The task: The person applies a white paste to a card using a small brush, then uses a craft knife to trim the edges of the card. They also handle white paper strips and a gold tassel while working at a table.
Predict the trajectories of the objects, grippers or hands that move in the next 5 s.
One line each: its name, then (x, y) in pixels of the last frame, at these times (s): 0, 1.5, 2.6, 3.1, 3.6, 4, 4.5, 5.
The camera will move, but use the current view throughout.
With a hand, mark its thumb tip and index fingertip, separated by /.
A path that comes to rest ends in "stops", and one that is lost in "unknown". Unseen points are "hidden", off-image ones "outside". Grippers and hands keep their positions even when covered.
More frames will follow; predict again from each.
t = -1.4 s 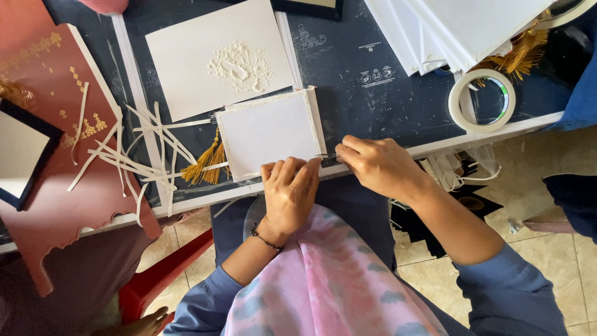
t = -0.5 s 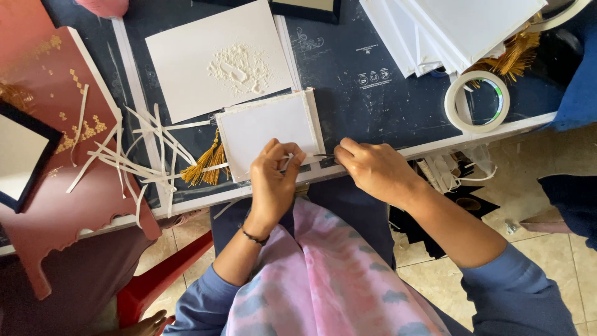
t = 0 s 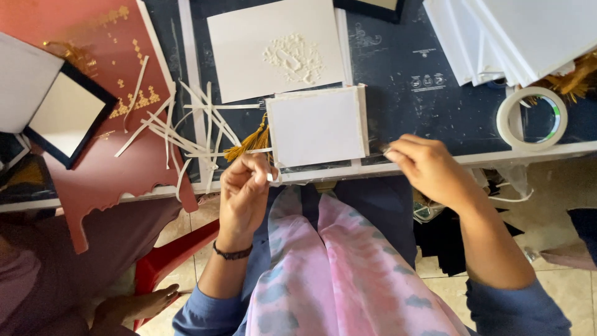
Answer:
pink craft knife: (386, 149) (285, 163) (413, 105) (431, 117) stops
thin white paper strip: (271, 175) (198, 180) hidden hidden hidden hidden hidden hidden
left hand: (263, 174)/(262, 178) (198, 181)/(196, 190) (288, 178)/(268, 133) (284, 164)/(275, 137) (283, 163)/(275, 140) (284, 166)/(274, 139) (279, 163)/(275, 142) (280, 162)/(278, 143)
right hand: (390, 151)/(383, 155) (303, 163)/(300, 169) (399, 109)/(407, 93) (292, 85)/(299, 48) (288, 69)/(289, 69) (340, 112)/(314, 118) (298, 191)/(285, 156) (307, 189)/(280, 161)

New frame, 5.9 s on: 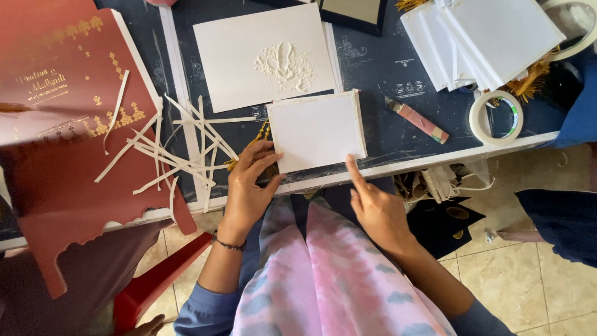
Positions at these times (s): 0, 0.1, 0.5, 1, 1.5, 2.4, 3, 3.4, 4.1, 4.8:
left hand: (282, 172)/(281, 153) (283, 172)/(281, 152) (282, 172)/(280, 152) (282, 172)/(281, 154) (282, 173)/(281, 152) (283, 172)/(282, 154) (285, 171)/(282, 153) (284, 172)/(282, 154) (284, 170)/(283, 152) (291, 158)/(289, 145)
right hand: (355, 193)/(348, 156) (364, 194)/(363, 155) (303, 127)/(307, 87) (309, 95)/(305, 77) (335, 181)/(326, 158) (360, 179)/(366, 150) (356, 179)/(366, 148) (353, 177)/(366, 145) (334, 187)/(348, 151) (361, 156)/(363, 139)

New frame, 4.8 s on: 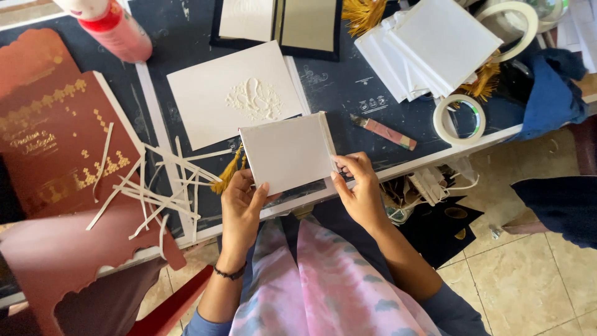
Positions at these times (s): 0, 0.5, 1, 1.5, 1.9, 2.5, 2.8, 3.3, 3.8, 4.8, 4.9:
pink craft knife: (384, 133) (384, 133) (384, 133) (384, 133) (374, 128) (290, 192) (273, 196) stops
white card booklet with gold tassel: (287, 154) (340, 179) (493, 30) (449, 43) stops
left hand: (266, 184)/(263, 172) (306, 209)/(307, 194) (229, 185)/(218, 167) (195, 192)/(188, 181) (263, 194)/(267, 191) (261, 204)/(264, 198) (259, 204)/(263, 196) (255, 204)/(262, 196) stops
right hand: (333, 173)/(333, 157) (376, 176)/(377, 157) (520, 51)/(526, 51) (510, 64)/(523, 51) (376, 136)/(376, 121) (296, 203)/(291, 191) (286, 206)/(272, 190) (287, 207)/(268, 188) stops

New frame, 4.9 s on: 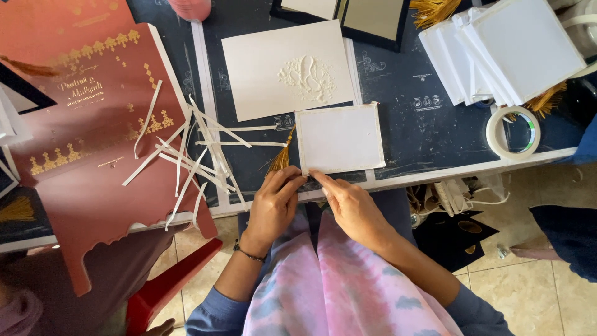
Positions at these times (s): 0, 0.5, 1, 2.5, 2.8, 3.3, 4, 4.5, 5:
pink craft knife: (312, 180) (322, 179) (331, 178) (380, 183) (384, 183) (407, 184) (407, 178) (404, 169) (389, 168)
left hand: (294, 185)/(306, 179) (295, 182)/(306, 179) (295, 184)/(306, 178) (311, 178)/(308, 180) (326, 187)/(317, 180) (376, 170)/(368, 169) (378, 168)/(378, 173) stops
right hand: (326, 190)/(310, 171) (328, 184)/(313, 170) (332, 183)/(318, 166) (381, 188)/(381, 163) (385, 188)/(381, 163) (410, 194)/(407, 167) (411, 183)/(396, 163) (408, 172)/(392, 158) (400, 168)/(382, 161)

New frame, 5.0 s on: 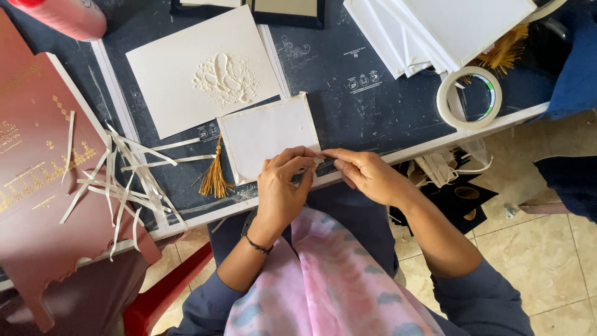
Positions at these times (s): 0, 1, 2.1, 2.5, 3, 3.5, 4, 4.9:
pink craft knife: (330, 161) (331, 158) (346, 137) (254, 174) (240, 182) (241, 182) (237, 184) (235, 183)
thin white paper strip: (317, 163) (316, 166) (240, 196) (226, 208) (229, 206) (229, 203) (228, 203) (150, 231)
left hand: (313, 170)/(315, 171) (312, 170)/(312, 174) (252, 219)/(253, 225) (251, 238)/(251, 242) (264, 239)/(264, 242) (263, 238)/(264, 241) (261, 236)/(262, 238) (140, 231)/(152, 236)
right hand: (338, 161)/(323, 155) (343, 158)/(340, 158) (355, 136)/(350, 142) (268, 175)/(263, 168) (257, 182)/(253, 172) (262, 181)/(257, 174) (265, 175)/(254, 175) (261, 175)/(258, 177)

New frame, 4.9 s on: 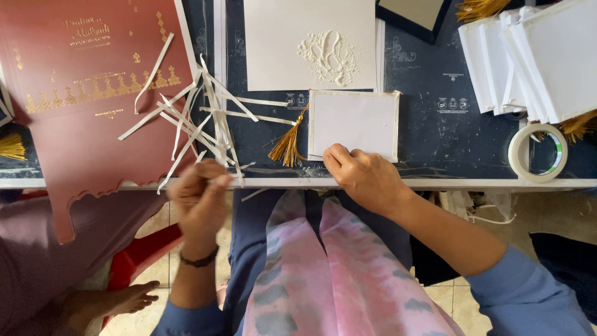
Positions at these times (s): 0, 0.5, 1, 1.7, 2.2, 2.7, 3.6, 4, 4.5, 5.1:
pink craft knife: (322, 157) (403, 124) (450, 133) stops
left hand: (226, 172)/(232, 180) (224, 118)/(221, 93) (309, 154)/(306, 142) (288, 143)/(293, 140) (295, 152)/(302, 146) (296, 150)/(307, 147) stops
right hand: (340, 158)/(335, 159) (403, 133)/(398, 124) (408, 113)/(420, 91) (313, 71)/(323, 53) (376, 149)/(351, 134) (321, 190)/(312, 152) (334, 175)/(332, 148) (358, 118)/(350, 100) (332, 86)/(331, 70) (361, 183)/(342, 158)

